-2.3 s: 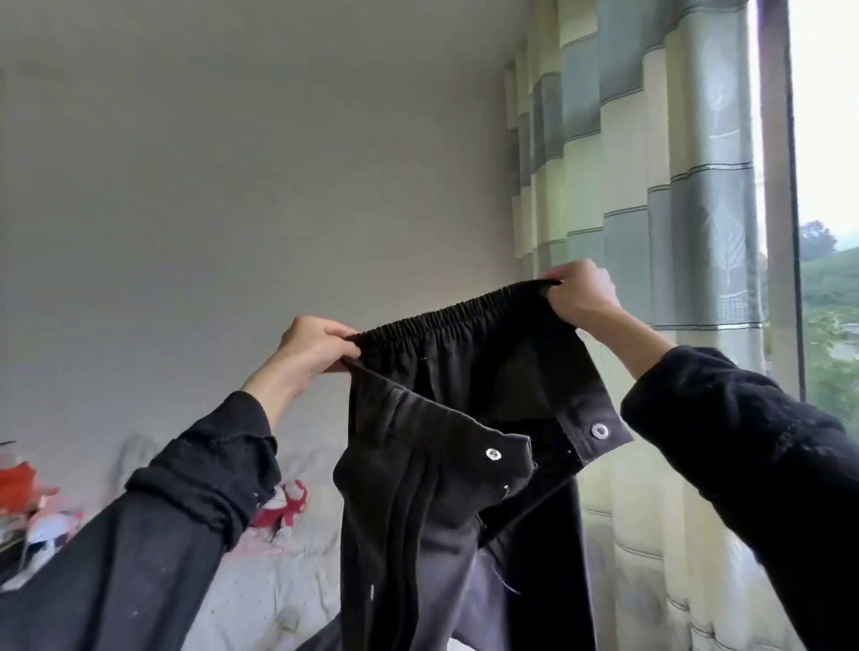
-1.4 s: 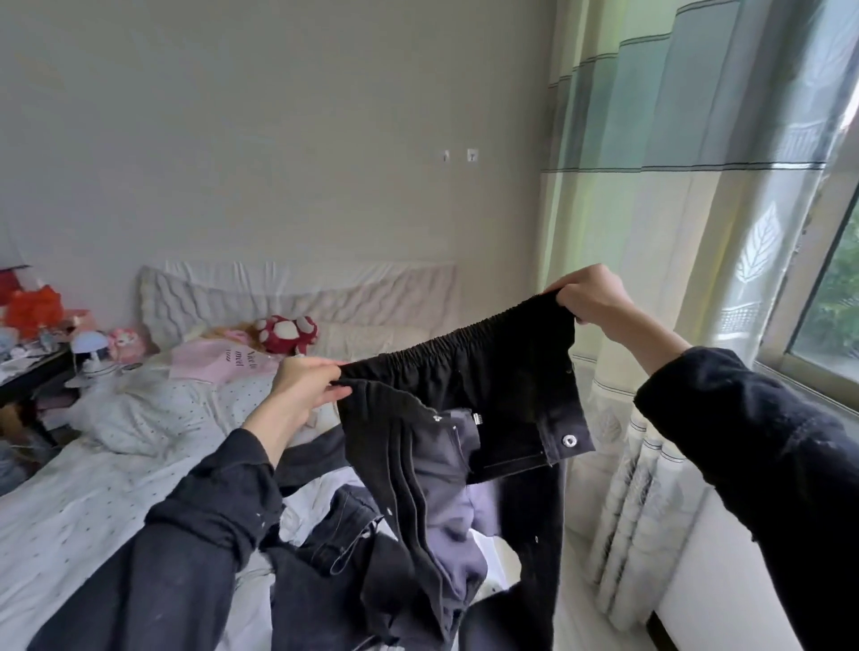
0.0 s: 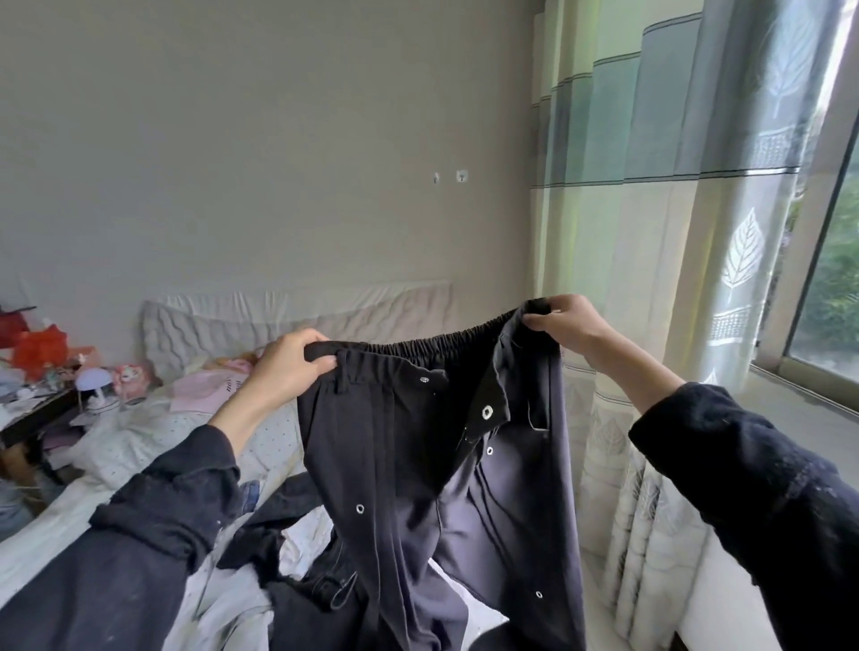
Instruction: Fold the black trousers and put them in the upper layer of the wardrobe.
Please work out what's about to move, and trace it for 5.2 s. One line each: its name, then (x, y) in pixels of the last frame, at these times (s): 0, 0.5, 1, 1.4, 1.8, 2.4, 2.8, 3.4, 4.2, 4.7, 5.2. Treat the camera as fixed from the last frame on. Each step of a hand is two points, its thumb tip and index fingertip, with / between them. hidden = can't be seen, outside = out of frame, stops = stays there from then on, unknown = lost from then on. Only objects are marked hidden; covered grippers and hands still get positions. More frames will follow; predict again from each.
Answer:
black trousers: (450, 497) (324, 379) outside hidden hidden outside outside outside outside outside outside
left hand: (330, 357)/(331, 346) (106, 187)/(89, 173) unknown
right hand: (523, 319)/(522, 319) (376, 151)/(385, 148) outside unknown

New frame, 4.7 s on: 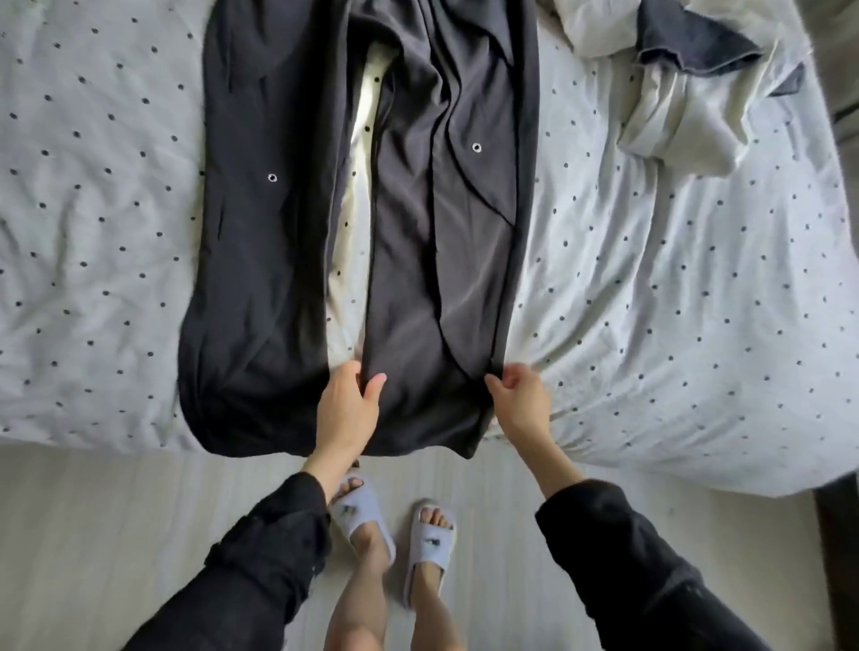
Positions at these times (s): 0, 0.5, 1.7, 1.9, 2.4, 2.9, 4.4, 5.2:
black trousers: (403, 174) (435, 185) (288, 245) (285, 238) (415, 242) (434, 279) (479, 196) (418, 89)
left hand: (379, 371)/(366, 376) (401, 493)/(400, 470) (211, 513)/(211, 513) (229, 525)/(218, 541) (389, 508)/(368, 552) (526, 429)/(513, 455) (459, 314)/(499, 297) (362, 63)/(374, 61)
right hand: (489, 373)/(495, 384) (555, 421)/(568, 398) (339, 503)/(353, 487) (334, 499)/(345, 478) (429, 528)/(414, 525) (522, 480)/(533, 467) (562, 360)/(549, 351) (466, 196)/(469, 208)

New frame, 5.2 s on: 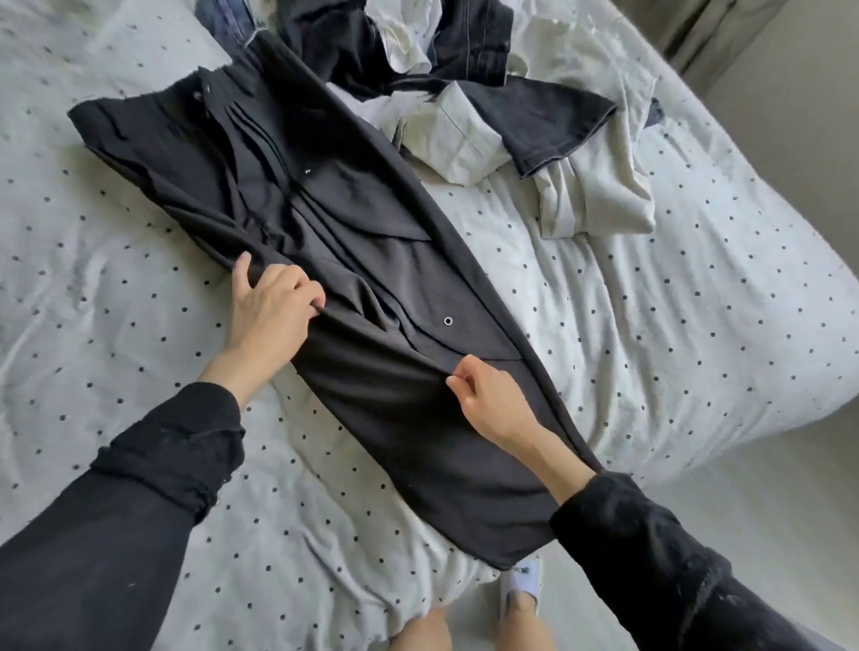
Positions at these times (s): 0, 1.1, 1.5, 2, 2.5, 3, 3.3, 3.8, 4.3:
black trousers: (362, 309) (398, 277) (361, 250) (361, 218) (354, 213) (349, 195) (334, 187) (290, 217) (274, 213)
left hand: (301, 309)/(311, 302) (340, 222)/(366, 164) (238, 159)/(208, 130) (241, 142)/(216, 122) (283, 176)/(278, 169) (259, 112)/(288, 144) (244, 115)/(252, 123) (127, 152)/(135, 166) (156, 108)/(161, 111)
right hand: (451, 374)/(461, 385) (434, 209)/(438, 208) (285, 147)/(307, 133) (332, 81)/(360, 96) (331, 103)/(325, 96) (322, 68)/(316, 64) (311, 49)/(315, 54) (230, 73)/(244, 44) (206, 120)/(169, 75)

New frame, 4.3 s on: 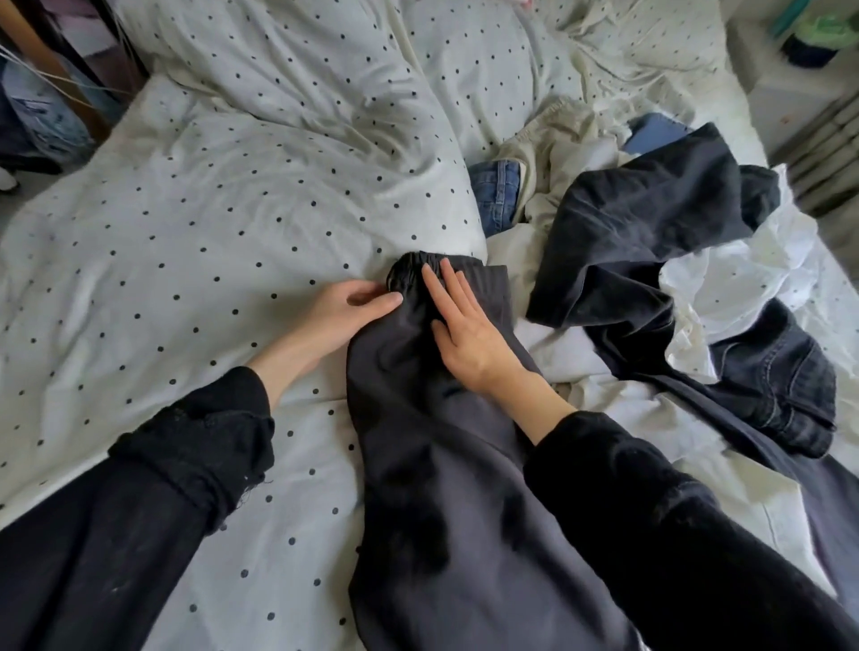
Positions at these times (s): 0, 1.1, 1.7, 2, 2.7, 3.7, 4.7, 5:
black trousers: (456, 470) outside outside outside (483, 557) outside (476, 579) (505, 592)
left hand: (402, 295)/(401, 293) (389, 612)/(475, 595) (471, 464)/(466, 418) (502, 489)/(498, 446) (511, 351)/(481, 328) (474, 486)/(494, 451) (476, 463)/(466, 458) (507, 430)/(475, 412)
right hand: (439, 321)/(432, 264) (561, 542)/(559, 553) outside/(495, 601) outside/(493, 595) (459, 533)/(467, 441) outside/(514, 632) outside/(477, 571) (490, 571)/(499, 491)

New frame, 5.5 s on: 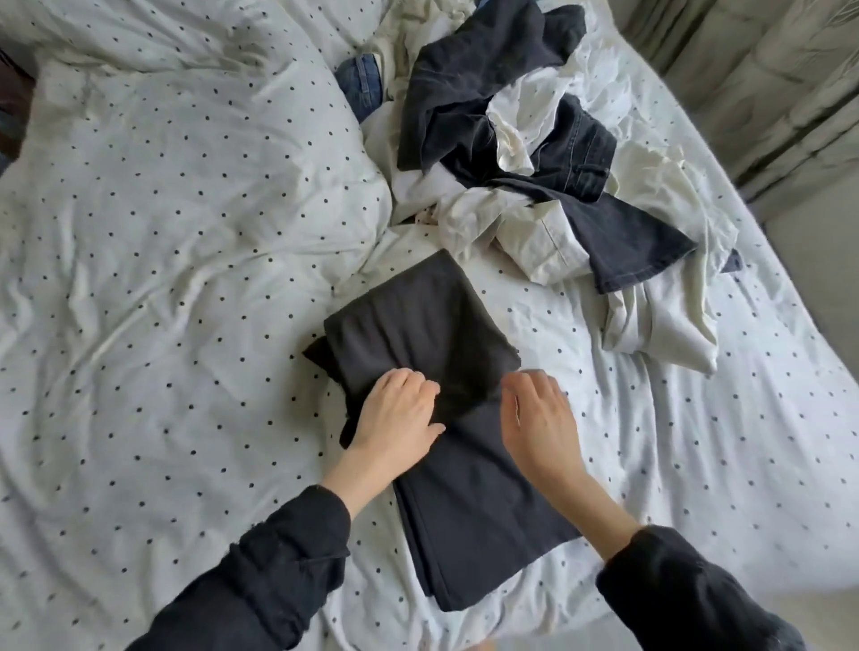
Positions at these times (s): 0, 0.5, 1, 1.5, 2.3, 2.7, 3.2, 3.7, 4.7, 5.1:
black trousers: (450, 409) (444, 415) (424, 376) (454, 410) (469, 464) (458, 453) (454, 459) (453, 445) (435, 433) (436, 463)
left hand: (447, 423)/(438, 389) (398, 322)/(372, 283) (405, 288)/(386, 265) (447, 489)/(457, 448) (441, 441)/(446, 384) (430, 436)/(406, 392) (425, 450)/(401, 410) (404, 441)/(386, 411) (387, 436)/(380, 422) (377, 463)/(370, 453)
right hand: (512, 388)/(505, 387) (456, 466)/(447, 418) (444, 396)/(429, 350) (560, 485)/(550, 465) (517, 508)/(515, 502) (508, 459)/(536, 426) (484, 459)/(475, 385) (439, 510)/(437, 412) (497, 443)/(496, 445) (503, 468)/(502, 464)

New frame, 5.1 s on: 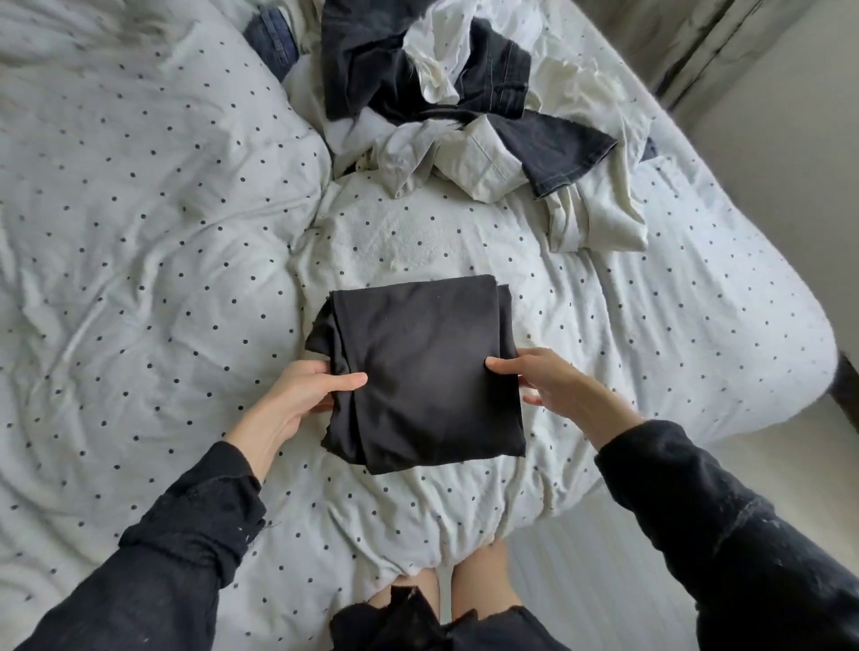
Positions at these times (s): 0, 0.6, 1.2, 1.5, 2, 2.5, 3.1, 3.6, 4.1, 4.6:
black trousers: (423, 373) (722, 583) outside hidden hidden hidden hidden hidden hidden hidden
left hand: (368, 377)/(360, 372) (680, 571)/(670, 564) outside unknown
right hand: (483, 362)/(483, 362) outside/(834, 644) outside unknown

